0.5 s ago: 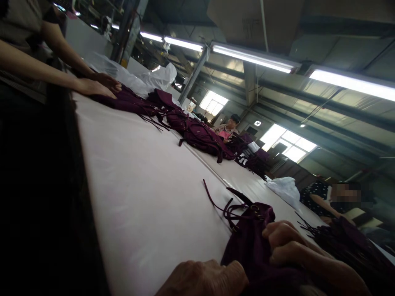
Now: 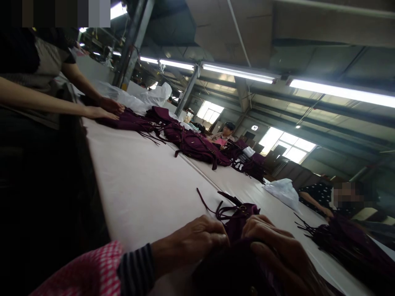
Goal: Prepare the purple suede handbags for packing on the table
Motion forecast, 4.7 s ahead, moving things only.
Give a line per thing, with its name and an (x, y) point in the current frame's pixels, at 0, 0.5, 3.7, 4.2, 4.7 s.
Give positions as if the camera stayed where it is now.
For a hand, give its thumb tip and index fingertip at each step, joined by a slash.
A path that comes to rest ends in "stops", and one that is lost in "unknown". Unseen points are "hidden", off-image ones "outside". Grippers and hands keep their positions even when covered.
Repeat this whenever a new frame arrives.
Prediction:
purple suede handbag with front zipper: (250, 263) (267, 276) (293, 281) (293, 289) (284, 289)
left hand: (231, 242)/(226, 252) (247, 244)/(244, 238) unknown

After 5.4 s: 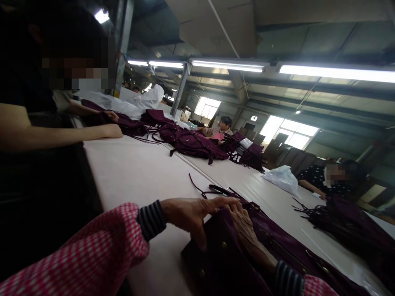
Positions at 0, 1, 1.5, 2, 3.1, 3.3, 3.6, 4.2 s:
purple suede handbag with front zipper: (262, 251) (261, 251) (288, 264) (289, 262) (249, 234) (247, 233) (248, 234) (240, 236)
left hand: (210, 260)/(240, 205) (199, 267)/(208, 249) (246, 217)/(244, 219) (247, 191)/(241, 194) (223, 196)/(222, 203) (221, 196)/(220, 203) (222, 197)/(220, 201) (226, 202)/(229, 203)
right hand: (224, 213)/(222, 204) (220, 211)/(221, 203) (221, 213)/(219, 203) (224, 215)/(220, 202) (238, 196)/(232, 194) (237, 197)/(231, 195) (235, 196)/(231, 194) (226, 193)/(228, 192)

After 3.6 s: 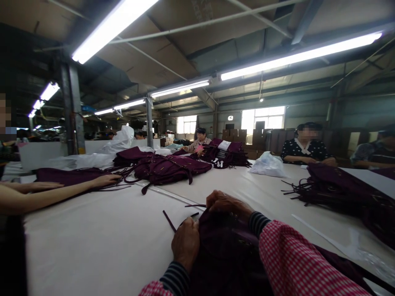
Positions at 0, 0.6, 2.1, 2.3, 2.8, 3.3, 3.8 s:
purple suede handbag with front zipper: (231, 253) (227, 259) (233, 255) (231, 255) (228, 243) (230, 253) (241, 275)
left hand: (194, 221)/(195, 227) (199, 226)/(205, 224) (202, 228)/(208, 225) (205, 228)/(206, 224) (200, 219)/(202, 223) (199, 224)/(198, 219) (198, 230)/(202, 227)
right hand: (211, 213)/(207, 212) (204, 213)/(206, 210) (201, 206)/(204, 205) (206, 215)/(203, 214) (210, 216)/(208, 216) (200, 214)/(211, 217) (201, 219)/(201, 219)

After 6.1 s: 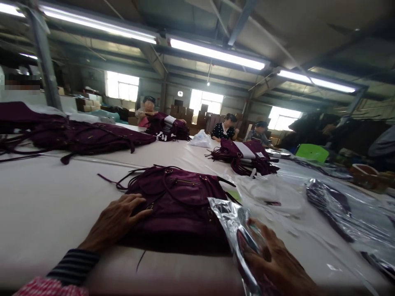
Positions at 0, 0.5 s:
right hand: (249, 252)/(250, 220) (236, 234)/(237, 208)

